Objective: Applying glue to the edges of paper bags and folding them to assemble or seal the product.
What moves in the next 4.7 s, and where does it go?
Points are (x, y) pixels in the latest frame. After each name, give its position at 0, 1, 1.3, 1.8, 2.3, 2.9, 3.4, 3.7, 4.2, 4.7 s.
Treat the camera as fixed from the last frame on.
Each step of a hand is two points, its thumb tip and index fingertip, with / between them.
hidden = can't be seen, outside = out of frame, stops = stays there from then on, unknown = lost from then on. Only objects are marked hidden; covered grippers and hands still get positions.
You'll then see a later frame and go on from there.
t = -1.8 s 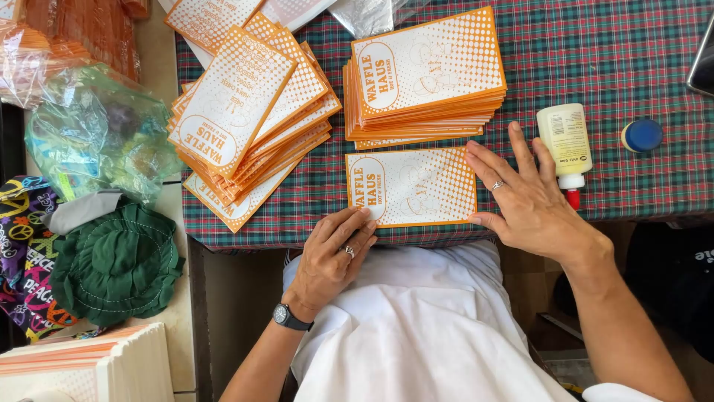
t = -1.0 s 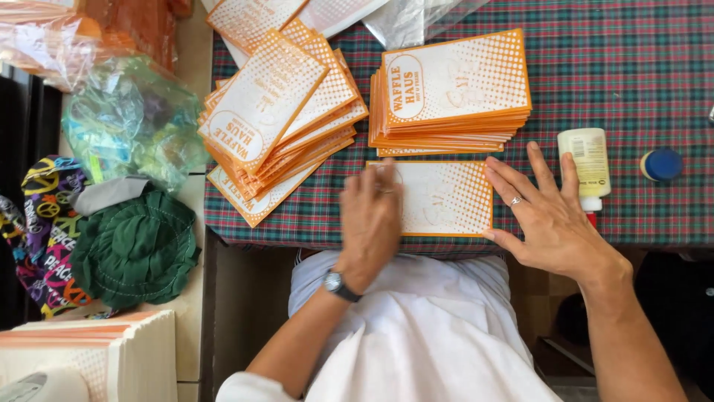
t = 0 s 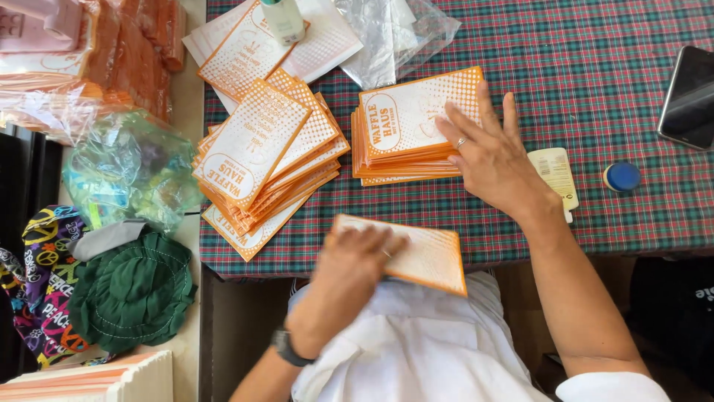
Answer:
orange and white paper bag: (402, 255) (265, 128) stops
orange and white paper bag: (424, 112) (427, 206) (434, 205) (433, 205) (440, 204) stops
left hand: (379, 260)/(406, 239) (405, 199)/(402, 198) (407, 200)/(409, 167) (388, 207)/(415, 198) (400, 219)/(406, 210) (399, 248)/(409, 203) (399, 253)/(410, 201) (397, 251)/(409, 202) (396, 252)/(404, 209) (398, 253)/(403, 211)
right hand: (455, 157)/(440, 120) (522, 226)/(490, 222) (490, 213)/(457, 208) (490, 204)/(464, 179) (408, 267)/(398, 248) (411, 265)/(397, 249) (413, 264)/(397, 250) (441, 264)/(441, 238) (432, 271)/(435, 242) (476, 252)/(489, 227)

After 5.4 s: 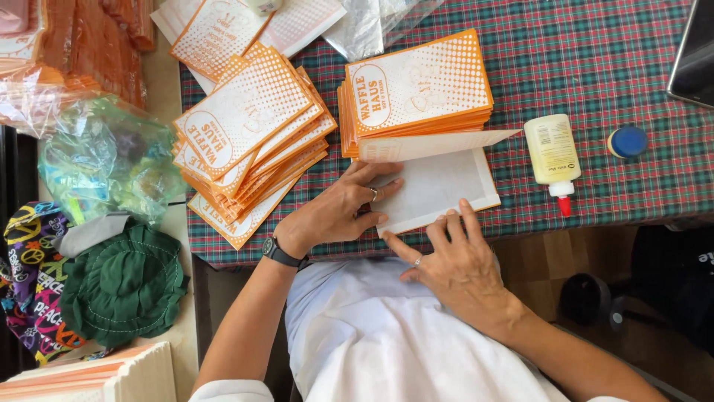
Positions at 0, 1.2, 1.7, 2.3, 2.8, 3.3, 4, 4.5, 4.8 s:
orange and white paper bag: (433, 184) (447, 175) (414, 177) (406, 174) (404, 175) (405, 182) (404, 182) (403, 165) (402, 164)
glue bottle with red tip: (553, 154) (548, 154) (634, 139) (550, 163) (524, 164) (523, 175) (532, 200) (422, 216) (464, 184)
left hand: (392, 220)/(403, 188) (468, 220)/(437, 193) (424, 201)/(431, 154) (453, 196)/(446, 141) (454, 218)/(441, 148) (451, 236)/(442, 148) (448, 215)/(440, 153) (427, 137)/(433, 171) (418, 139)/(435, 167)
right hand: (394, 274)/(386, 230) (564, 161)/(598, 127) (614, 167)/(660, 128) (543, 173)/(575, 153) (513, 171)/(541, 154) (512, 182)/(539, 165) (529, 208)/(551, 193) (408, 225)/(426, 205) (470, 194)/(487, 163)

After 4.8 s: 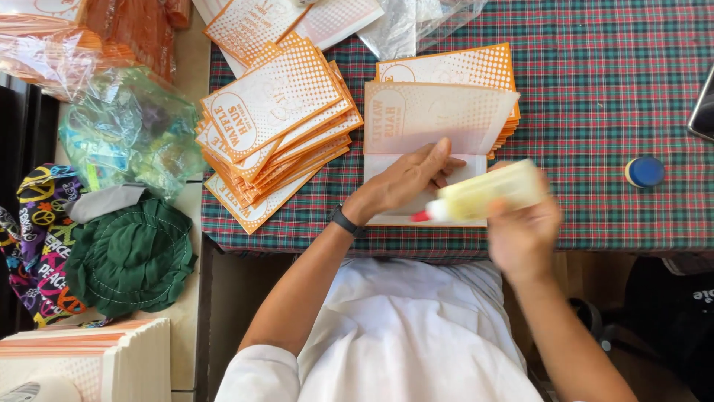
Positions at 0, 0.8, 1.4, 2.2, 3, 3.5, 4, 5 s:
orange and white paper bag: (427, 168) (453, 185) (441, 185) (436, 185) (429, 187) (430, 186) (431, 188) (428, 195)
orange and white paper bag: (446, 67) (446, 67) (446, 67) (446, 67) (446, 67) (446, 67) (446, 67) (446, 87)
glue bottle with red tip: (486, 194) (571, 175) stops
left hand: (449, 144)/(458, 174) (373, 243)/(363, 226) (393, 224)/(397, 219) (387, 224)/(394, 212) (354, 231)/(383, 204) (382, 217)/(380, 214) (384, 216)/(401, 199) (439, 273)/(449, 185)
right hand: (492, 204)/(512, 176) (591, 160)/(603, 155) (491, 219)/(479, 217) (493, 227)/(480, 212) (482, 227)/(479, 220) (480, 215)/(481, 209) (485, 220)/(478, 161) (483, 143)/(470, 99)

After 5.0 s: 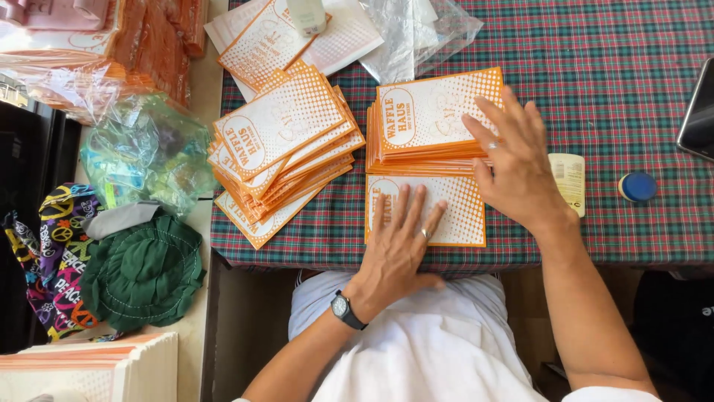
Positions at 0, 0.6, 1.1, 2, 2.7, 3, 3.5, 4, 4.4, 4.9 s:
orange and white paper bag: (426, 210) (286, 116) (299, 116) stops
orange and white paper bag: (441, 109) (431, 213) (436, 212) (435, 212) (440, 211) (440, 211) (441, 211) (437, 214) stops
left hand: (439, 286)/(446, 200) (326, 158)/(296, 122) (412, 210)/(411, 201) (405, 211)/(412, 215) (407, 236)/(395, 219) (402, 244)/(408, 210) (399, 252)/(405, 211) (396, 254)/(408, 210) stops
right hand: (478, 160)/(463, 120) (454, 254)/(451, 225) (531, 235)/(512, 210) (461, 241)/(445, 231) (399, 272)/(391, 246) (400, 272)/(391, 248) (403, 269)/(393, 248) (469, 267)/(471, 241) (436, 276)/(422, 243) (423, 266)/(415, 250)

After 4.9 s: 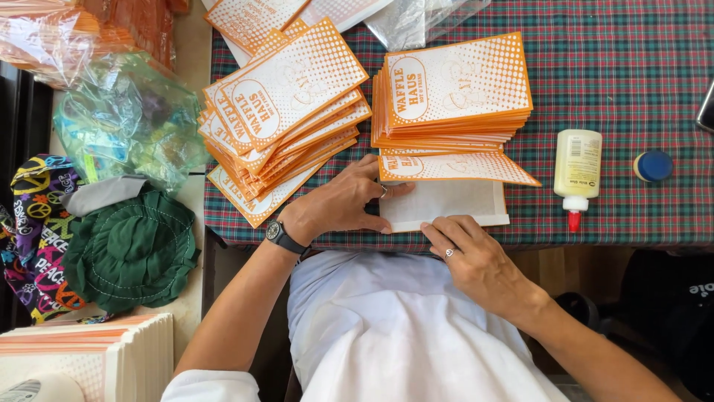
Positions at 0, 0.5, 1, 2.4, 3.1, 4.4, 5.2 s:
orange and white paper bag: (444, 194) (446, 192) (445, 196) (415, 186) (409, 174) (402, 180) (400, 179)
glue bottle with red tip: (578, 169) (578, 169) (578, 169) (594, 160) (628, 165) stops
left hand: (398, 235)/(413, 189) (409, 215)/(394, 204) (401, 238)/(414, 173) (452, 225)/(452, 171) (426, 230)/(421, 221) (454, 224)/(447, 229) (456, 227)/(447, 229)
right hand: (428, 246)/(421, 229) (398, 267)/(379, 231) (492, 255)/(496, 229) (605, 155)/(629, 136) (486, 218)/(471, 208) (466, 222)/(481, 221) (465, 216)/(484, 222)

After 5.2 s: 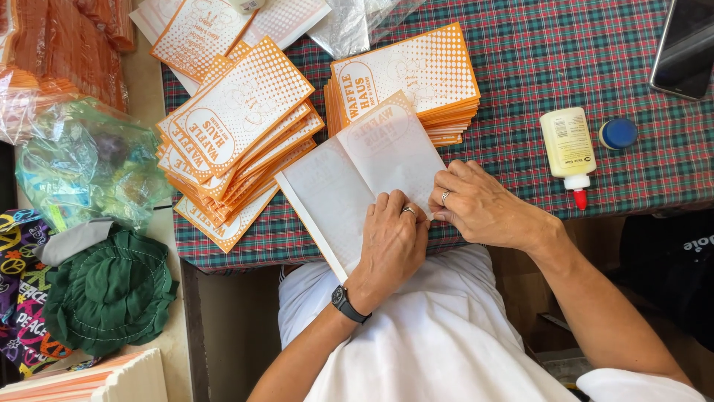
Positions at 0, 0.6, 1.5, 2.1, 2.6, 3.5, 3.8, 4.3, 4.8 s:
orange and white paper bag: (364, 185) (367, 185) (368, 180) (367, 179) (368, 180) (369, 189) (374, 171) (372, 160) (373, 162)
glue bottle with red tip: (568, 147) (568, 147) (568, 147) (568, 147) (568, 147) (568, 147) (575, 147) (561, 153) (489, 147)
left hand: (425, 225)/(417, 228) (421, 222)/(417, 216) (413, 227)/(419, 213) (404, 232)/(429, 218) (408, 235)/(431, 213) (402, 191)/(416, 180) (407, 192)/(413, 168) (426, 185)/(410, 163) (420, 228)/(410, 163)
right hand: (431, 214)/(451, 216) (447, 200)/(443, 192) (443, 234)/(430, 218) (461, 228)/(459, 199) (437, 241)/(433, 211) (490, 136)/(509, 108) (549, 166)/(597, 125) (567, 150)/(587, 137) (490, 153)/(518, 127)

